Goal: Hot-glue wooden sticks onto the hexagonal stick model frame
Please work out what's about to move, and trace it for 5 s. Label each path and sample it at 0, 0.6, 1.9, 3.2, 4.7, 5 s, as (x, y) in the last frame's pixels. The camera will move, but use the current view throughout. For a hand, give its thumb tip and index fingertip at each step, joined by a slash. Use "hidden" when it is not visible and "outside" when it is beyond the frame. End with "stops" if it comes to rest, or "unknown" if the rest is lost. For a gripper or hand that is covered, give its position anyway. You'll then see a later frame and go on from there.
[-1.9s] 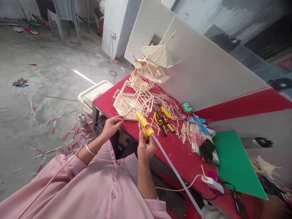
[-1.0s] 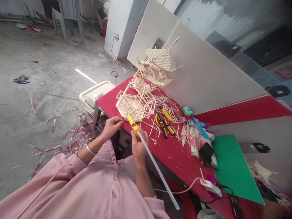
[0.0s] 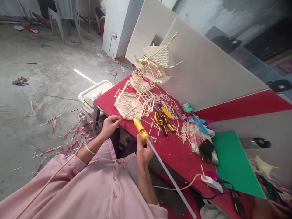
yellow hot glue gun: (141, 131) (140, 128) (171, 140) (177, 156) (175, 152) (175, 152)
short wooden stick piece: (121, 119) (123, 120) (144, 134) (153, 129) (139, 129) (139, 124)
left hand: (121, 120)/(122, 120) (123, 120)/(123, 120) (144, 132)/(136, 138) (152, 129)/(152, 129) (139, 129)/(140, 131) (137, 128)/(137, 129)
right hand: (138, 135)/(141, 131) (138, 133)/(138, 131) (169, 146)/(169, 143) (181, 163)/(181, 154) (147, 127)/(147, 125) (143, 128)/(141, 128)

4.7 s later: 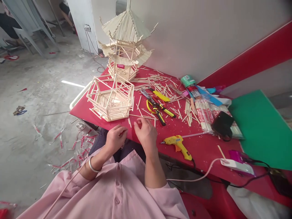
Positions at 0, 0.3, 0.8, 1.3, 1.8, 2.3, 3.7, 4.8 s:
long wooden stick: hidden hidden hidden hidden hidden (140, 115) (118, 120) (113, 119)
short wooden stick piece: (125, 130) (124, 124) (123, 124) (127, 124) (128, 124) (128, 124) hidden hidden
left hand: (127, 129)/(129, 131) (124, 129)/(125, 130) (123, 128)/(124, 127) (123, 130)/(127, 126) (124, 130)/(127, 126) (120, 127)/(121, 124) (110, 117)/(111, 124) (108, 115)/(109, 122)
right hand: (137, 123)/(137, 121) (133, 125)/(131, 125) (135, 126)/(133, 125) (128, 126)/(128, 124) (133, 123)/(133, 122) (146, 121)/(146, 122) (128, 123)/(126, 121) (119, 120)/(119, 119)

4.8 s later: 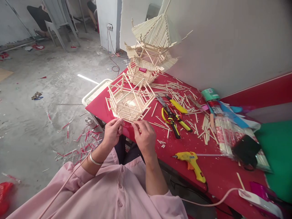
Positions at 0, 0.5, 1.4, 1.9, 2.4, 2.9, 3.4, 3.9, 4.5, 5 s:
long wooden stick: (128, 122) (128, 122) (128, 122) (128, 122) (128, 122) (128, 122) (128, 122) (135, 131) (171, 128) (170, 114)
left hand: (124, 117)/(123, 124) (124, 117)/(123, 124) (124, 118)/(123, 124) (124, 117)/(123, 124) (124, 117)/(123, 124) (123, 117)/(123, 124) (124, 117)/(123, 124) (134, 135)/(137, 134) (162, 133)/(163, 134) (169, 119)/(165, 120)
right hand: (133, 124)/(133, 123) (133, 123)/(133, 123) (134, 124)/(133, 123) (133, 124)/(132, 123) (134, 124)/(133, 123) (134, 124)/(132, 123) (134, 123)/(132, 123) (137, 131)/(136, 132) (180, 129)/(191, 117) (180, 130)/(187, 119)

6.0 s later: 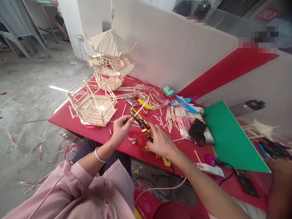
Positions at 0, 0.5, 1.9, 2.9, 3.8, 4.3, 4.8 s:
yellow hot glue gun: (157, 155) (157, 155) (157, 155) (157, 150) (104, 133) (93, 126) (92, 126)
black and yellow pliers: (144, 126) (144, 124) (153, 118) (143, 114) stops
long wooden stick: (138, 112) (140, 113) (128, 122) (102, 136) (91, 131) (87, 127) (86, 126)
left hand: (136, 118)/(134, 121) (136, 119)/(135, 122) (132, 121)/(131, 122) (102, 135)/(103, 135) (88, 129)/(92, 129) (88, 127)/(94, 128) (86, 127)/(94, 126)
right hand: (148, 139)/(147, 122) (147, 138)/(145, 125) (156, 128)/(155, 125) (163, 158)/(164, 150) (103, 138)/(117, 135) (103, 130)/(109, 125) (103, 130)/(109, 126)

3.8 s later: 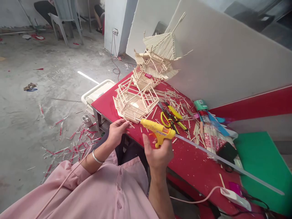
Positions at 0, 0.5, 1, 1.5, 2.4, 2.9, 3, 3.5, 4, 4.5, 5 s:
yellow hot glue gun: (159, 131) (136, 118) (135, 117) (135, 118) (137, 118) (136, 118) (136, 118) (148, 124) (152, 126) stops
long wooden stick: (130, 123) (126, 119) (126, 118) (126, 118) (126, 118) (126, 118) (127, 118) (131, 120) stops
right hand: (144, 134)/(157, 135) (139, 126)/(147, 123) (141, 126)/(147, 124) (141, 126)/(147, 124) (142, 126)/(147, 125) (142, 124)/(146, 125) (141, 124)/(147, 124) (150, 129)/(157, 129) (153, 132)/(159, 132) stops

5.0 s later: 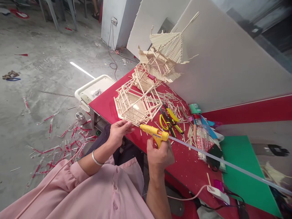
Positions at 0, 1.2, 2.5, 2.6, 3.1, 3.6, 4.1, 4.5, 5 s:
yellow hot glue gun: (155, 133) (157, 133) (173, 158) stops
black and yellow pliers: (171, 123) (171, 123) (171, 123) (171, 123) (175, 122) (196, 132) stops
yellow-handled scissors: (163, 119) (163, 119) (163, 119) (163, 119) (163, 119) (165, 117) (182, 134) (164, 142) (160, 137)
right hand: (155, 137)/(158, 138) (149, 135)/(157, 139) (168, 125)/(166, 124) (168, 124)/(170, 118) (168, 130)/(175, 119) (170, 124)/(174, 118) (173, 130)/(174, 124) (156, 143)/(147, 140) (152, 139)/(144, 134)

